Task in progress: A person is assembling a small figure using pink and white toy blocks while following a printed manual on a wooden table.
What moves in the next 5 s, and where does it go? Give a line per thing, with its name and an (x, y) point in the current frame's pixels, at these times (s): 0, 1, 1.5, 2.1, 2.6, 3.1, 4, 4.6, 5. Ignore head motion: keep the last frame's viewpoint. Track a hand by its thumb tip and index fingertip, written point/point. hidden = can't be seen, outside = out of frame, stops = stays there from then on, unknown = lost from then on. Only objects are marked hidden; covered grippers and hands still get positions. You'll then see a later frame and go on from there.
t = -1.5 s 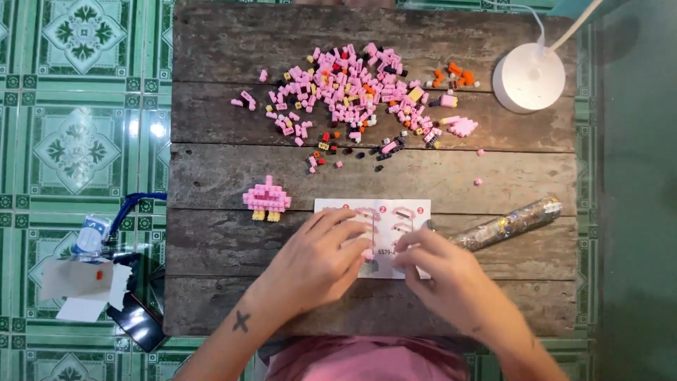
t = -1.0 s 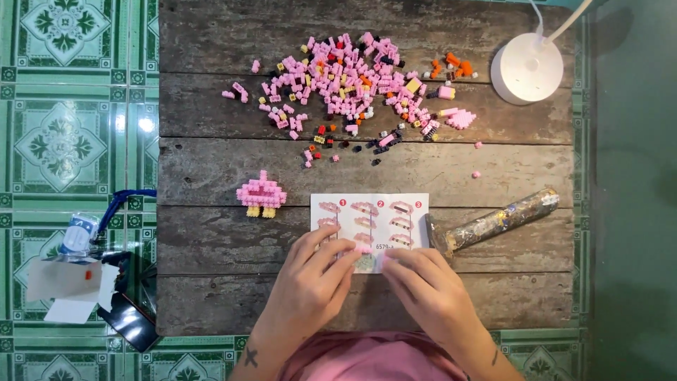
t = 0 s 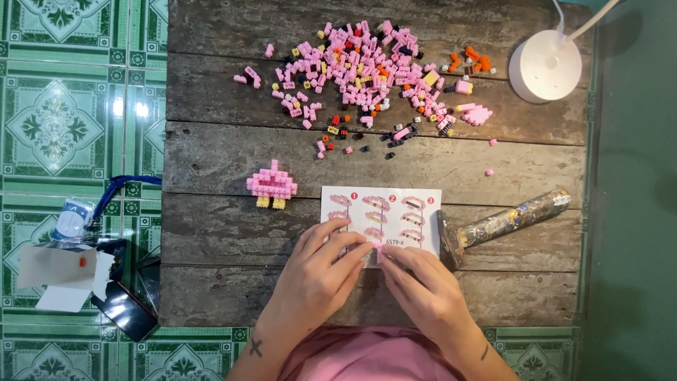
small pink block subassembly: (376, 247) (376, 246) (380, 251) (393, 254) (387, 257) (385, 258) (382, 260) (350, 243) (376, 252)
left hand: (359, 257)/(368, 245) (359, 258)/(367, 245) (368, 251)/(364, 254) (393, 259)/(394, 247) (391, 260)/(394, 255) (390, 262)/(393, 257) (383, 260)/(388, 254) (356, 251)/(363, 239) (362, 253)/(375, 247)
right hand: (387, 269)/(382, 258) (386, 267)/(382, 256) (397, 262)/(389, 251) (397, 260)/(397, 254) (397, 260)/(397, 255) (397, 261)/(397, 256) (391, 266)/(388, 259) (389, 275)/(389, 260) (388, 274)/(384, 256)

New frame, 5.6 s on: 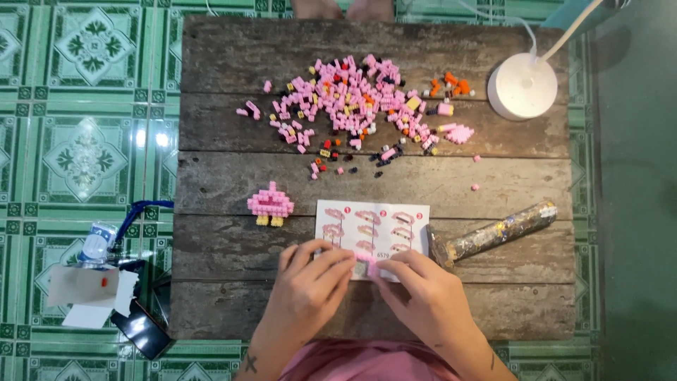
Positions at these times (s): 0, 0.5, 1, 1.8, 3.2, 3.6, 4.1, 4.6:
tiny pink brick: hidden hidden hidden (336, 169) (371, 236) (368, 234) hidden hidden
left hand: (351, 271)/(353, 261) (312, 183)/(316, 177) (297, 118)/(303, 110) (329, 169)/(332, 167) (361, 240)/(365, 235) (359, 238)/(367, 229) (350, 276)/(347, 272) (353, 272)/(350, 270)
right hand: (376, 275)/(381, 268) (373, 170)/(376, 164) (344, 130)/(346, 119) (399, 277)/(398, 271) (382, 245)/(379, 246) (379, 249)/(373, 241) (376, 253)/(369, 241) (364, 280)/(364, 277)

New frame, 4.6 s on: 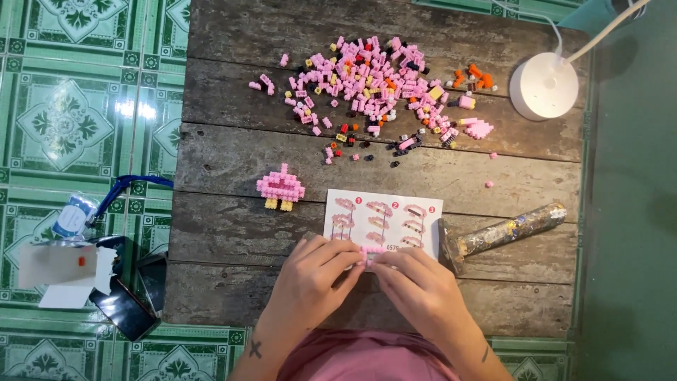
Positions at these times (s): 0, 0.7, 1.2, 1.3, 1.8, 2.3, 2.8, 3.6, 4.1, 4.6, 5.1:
left hand: (363, 263)/(360, 260) (360, 262)/(358, 260) (360, 264)/(359, 260) (360, 263)/(359, 260) (360, 262)/(358, 259) (361, 263)/(358, 260) (360, 261)/(359, 258) (360, 268)/(371, 259) (362, 263)/(372, 249) (370, 269)/(364, 256) (376, 270)/(363, 251)
right hand: (377, 271)/(376, 268) (375, 268)/(374, 263) (379, 267)/(376, 266) (382, 269)/(375, 265) (378, 264)/(376, 266) (377, 264)/(377, 266) (377, 266)/(375, 262) (386, 277)/(380, 258) (388, 278)/(383, 257) (455, 151)/(457, 149) (425, 236)/(426, 242)

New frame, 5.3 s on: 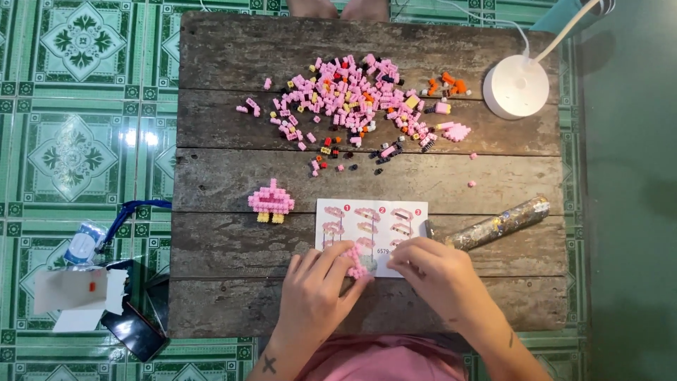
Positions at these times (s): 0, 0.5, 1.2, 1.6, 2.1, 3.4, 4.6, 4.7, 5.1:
small pink block subassembly: (355, 261) (359, 262) (362, 263) (362, 261) (361, 259) (357, 260) (368, 260) stops
left hand: (366, 273)/(350, 269) (368, 277)/(357, 261) (362, 271)/(359, 256) (364, 271)/(358, 256) (363, 271)/(360, 251) (351, 275)/(363, 255) (353, 269)/(357, 261) stops
right hand: (390, 264)/(398, 263) (391, 271)/(389, 269) (376, 267)/(378, 266) (373, 268)/(377, 268) (374, 265)/(371, 264) (427, 169)/(418, 160) (406, 281)/(403, 270) (404, 277)/(402, 270) (404, 277)/(403, 280)

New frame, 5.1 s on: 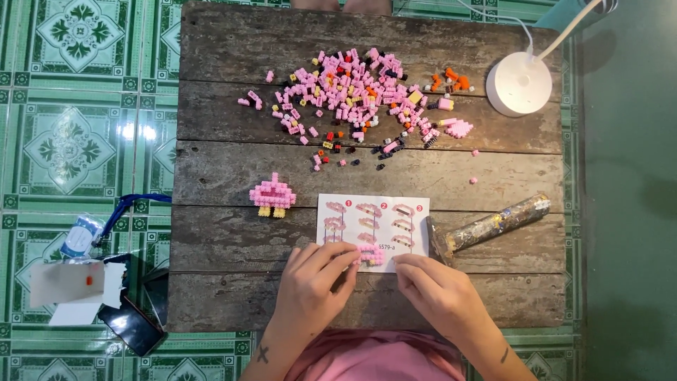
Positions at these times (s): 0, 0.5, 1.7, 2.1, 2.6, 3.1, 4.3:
pink block figure with yellow feet: (273, 195) (273, 195) (273, 195) (273, 195) (273, 195) (275, 194) (342, 238)
small pink block subassembly: (369, 254) (370, 255) (367, 250) (368, 253) (371, 255) (375, 258) (378, 274)
left hand: (354, 263)/(358, 255) (353, 261)/(358, 255) (352, 261)/(357, 256) (351, 262)/(356, 255) (354, 263)/(358, 257) (272, 213)/(273, 174) (348, 259)/(339, 224)
right hand: (404, 272)/(403, 275) (407, 271)/(398, 262) (365, 268)/(364, 265) (369, 265)/(364, 262) (385, 267)/(382, 261) (388, 274)/(394, 268) (397, 286)/(398, 283)

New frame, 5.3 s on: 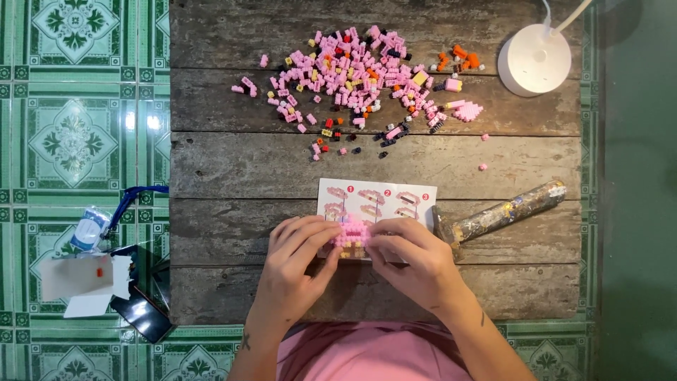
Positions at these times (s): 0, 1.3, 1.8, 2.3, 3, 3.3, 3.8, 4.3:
pink block figure with yellow feet: (352, 238) (356, 237) (359, 250) (370, 250) (379, 267) (382, 269) (380, 274) (377, 274)
small pink block subassembly: (355, 230) (358, 235) (361, 245) (373, 246) (376, 255) (377, 257) hidden hidden
left hand: (339, 246)/(340, 231) (350, 255)/(347, 233) (364, 261)/(347, 249) (376, 272)/(361, 248) (371, 271)/(370, 252) (382, 299)/(372, 248) (368, 285)/(372, 259) (377, 288)/(371, 255)
right hand: (370, 247)/(372, 244) (375, 249)/(380, 251) (382, 263)/(383, 264) (380, 256)/(380, 233) (387, 281)/(389, 250) (395, 268)/(391, 252) (394, 261)/(383, 256) (374, 270)/(379, 251)

